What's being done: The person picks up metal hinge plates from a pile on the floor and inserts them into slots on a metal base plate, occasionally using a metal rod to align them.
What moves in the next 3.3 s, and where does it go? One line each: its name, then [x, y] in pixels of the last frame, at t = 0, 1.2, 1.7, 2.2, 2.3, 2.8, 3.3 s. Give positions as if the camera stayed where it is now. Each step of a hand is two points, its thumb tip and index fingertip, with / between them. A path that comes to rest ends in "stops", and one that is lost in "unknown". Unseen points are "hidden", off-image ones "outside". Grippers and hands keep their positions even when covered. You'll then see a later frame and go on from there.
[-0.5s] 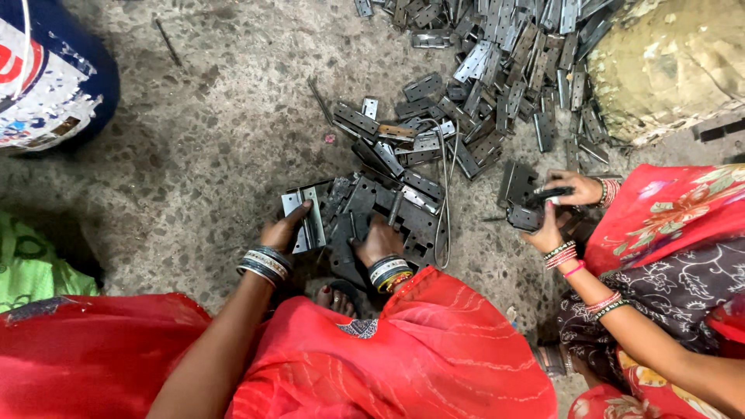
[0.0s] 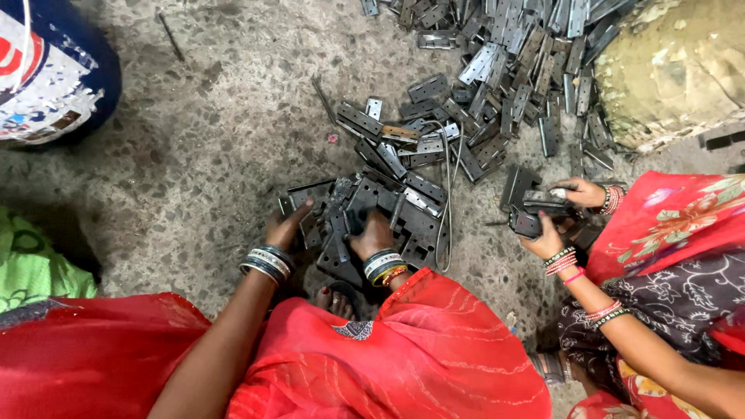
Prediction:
silver metal hinge plate: [303, 219] [307, 194] [307, 193] [325, 197] stops
dark narrow hinge leaf: hidden [354, 113] [357, 171] [354, 202] stops
left hand: [307, 201]/[305, 206] [314, 187]/[322, 184] [312, 180]/[317, 187] [338, 192]/[335, 198] [339, 194]/[335, 195] [336, 195]/[305, 198] [338, 195]/[303, 198]
right hand: [540, 203]/[522, 203] [365, 119]/[362, 113] [374, 184]/[367, 166] [351, 211]/[356, 195] [352, 210]/[354, 199] [355, 210]/[356, 203] [359, 214]/[361, 204]

